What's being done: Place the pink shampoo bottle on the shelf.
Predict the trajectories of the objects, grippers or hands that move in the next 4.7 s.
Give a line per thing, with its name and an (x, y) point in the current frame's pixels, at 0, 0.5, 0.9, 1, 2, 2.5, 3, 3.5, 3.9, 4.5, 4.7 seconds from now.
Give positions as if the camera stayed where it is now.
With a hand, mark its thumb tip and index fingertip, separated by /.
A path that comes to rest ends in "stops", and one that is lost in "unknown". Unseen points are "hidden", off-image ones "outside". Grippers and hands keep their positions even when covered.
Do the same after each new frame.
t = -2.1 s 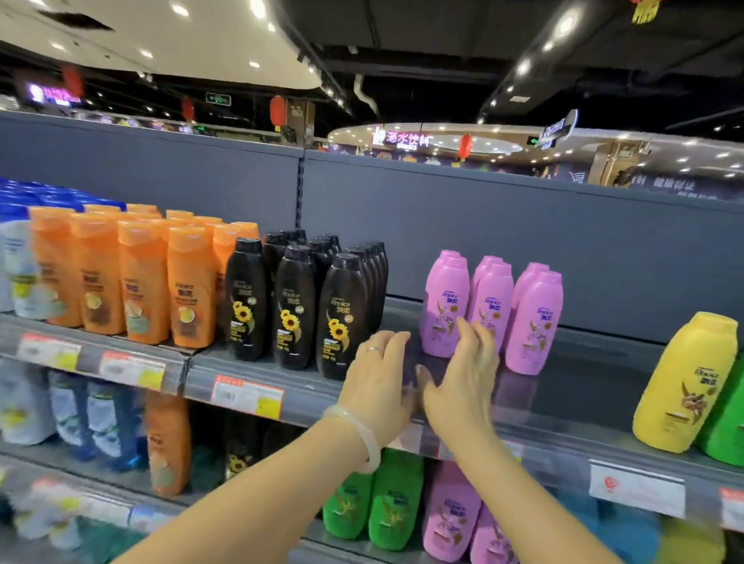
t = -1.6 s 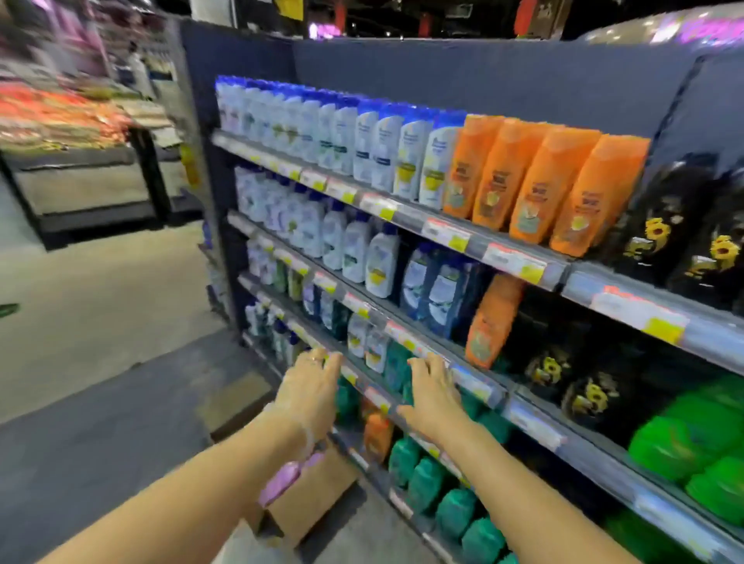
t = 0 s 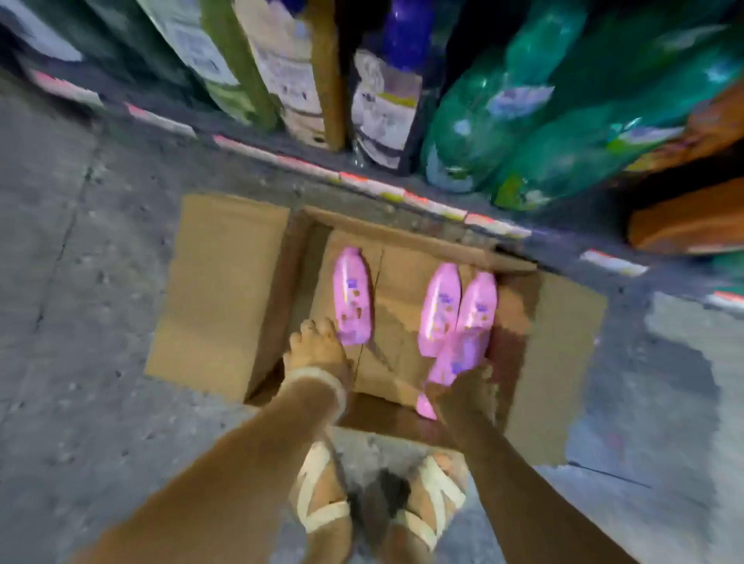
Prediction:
pink shampoo bottle: (352, 297) (351, 282) (356, 236) (367, 205) hidden hidden hidden hidden hidden hidden hidden
pink shampoo bottle: (453, 365) (463, 320) (475, 259) (479, 237) hidden hidden hidden hidden hidden hidden hidden
left hand: (348, 357)/(321, 317) (371, 314)/(332, 293) (381, 293)/(339, 256) (400, 285)/(347, 234) unknown

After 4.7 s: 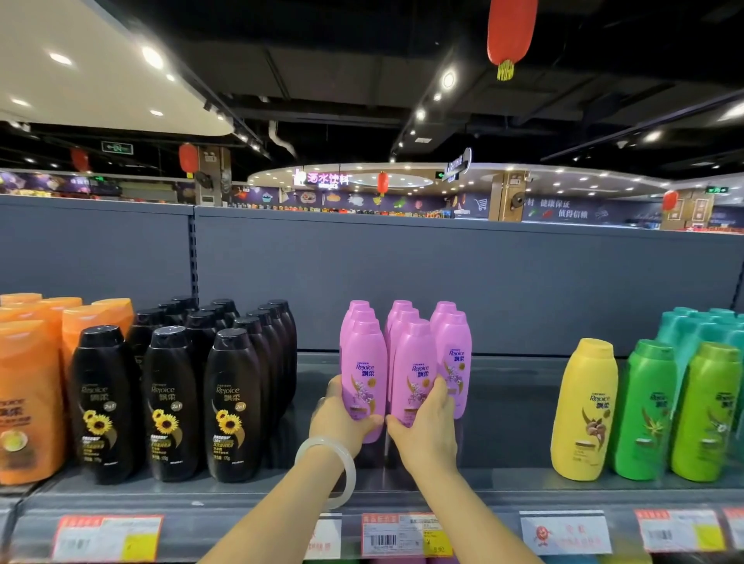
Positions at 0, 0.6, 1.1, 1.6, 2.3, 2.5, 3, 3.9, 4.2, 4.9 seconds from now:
left hand: (380, 416)/(352, 381) (379, 416)/(350, 390) (370, 424)/(321, 382) (292, 548)/(277, 484) unknown
right hand: (388, 413)/(436, 372) (387, 411)/(438, 371) (388, 416)/(444, 365) (308, 497)/(320, 427) unknown

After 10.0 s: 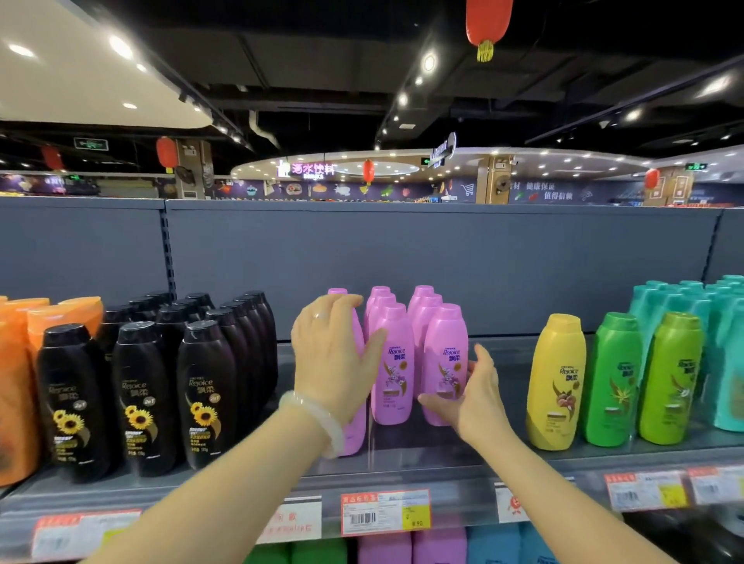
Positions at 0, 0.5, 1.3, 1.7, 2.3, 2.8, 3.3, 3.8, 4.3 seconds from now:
pink shampoo bottle: (393, 365) (393, 365) (394, 358) (393, 358) (403, 375) (407, 381) stops
pink shampoo bottle: (352, 390) (337, 385) stops
pink shampoo bottle: (445, 364) (444, 361) (448, 362) (453, 366) (454, 372) (455, 374) stops
left hand: (382, 330)/(356, 299) (429, 362)/(394, 311) (415, 391)/(366, 389) (422, 394)/(367, 383) (425, 421)/(391, 405) (362, 416)/(332, 387) (353, 419)/(341, 388) (355, 419)/(335, 393) (347, 413)/(334, 394)
right hand: (415, 398)/(471, 341) (427, 359)/(471, 328) (430, 408)/(453, 381) (440, 409)/(457, 383) (444, 423)/(450, 386) (439, 415)/(448, 382) (441, 423)/(442, 385) (439, 421)/(453, 385) (440, 423)/(450, 389)

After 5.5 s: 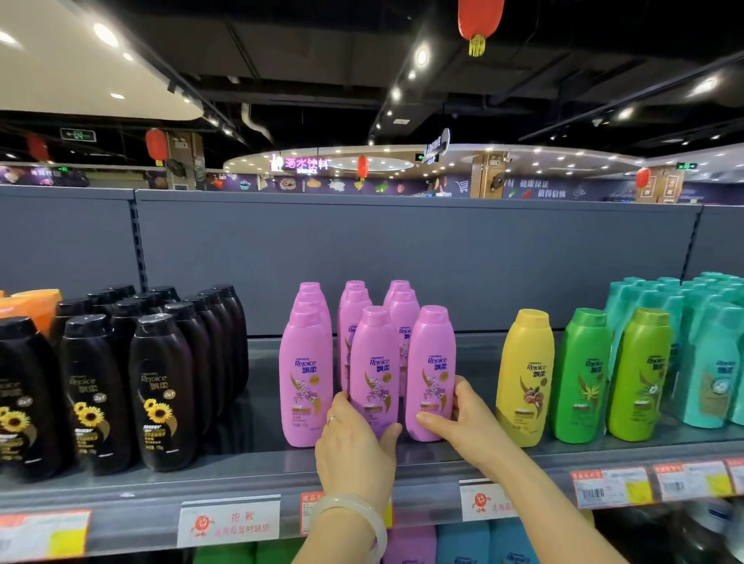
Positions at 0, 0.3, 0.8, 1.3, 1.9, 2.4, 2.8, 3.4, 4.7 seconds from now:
left hand: (394, 415)/(343, 388) (407, 405)/(341, 381) (394, 413)/(350, 395) (396, 414)/(326, 375) (395, 417)/(334, 385) (399, 421)/(339, 390) (404, 435)/(342, 392) (331, 417)/(287, 384) (342, 415)/(292, 400)
right hand: (414, 415)/(427, 379) (414, 415)/(427, 377) (416, 417)/(427, 375) (417, 417)/(431, 370) (416, 417)/(432, 368) (418, 418)/(431, 368) (422, 407)/(463, 354) (422, 443)/(445, 393) (419, 420)/(476, 380)

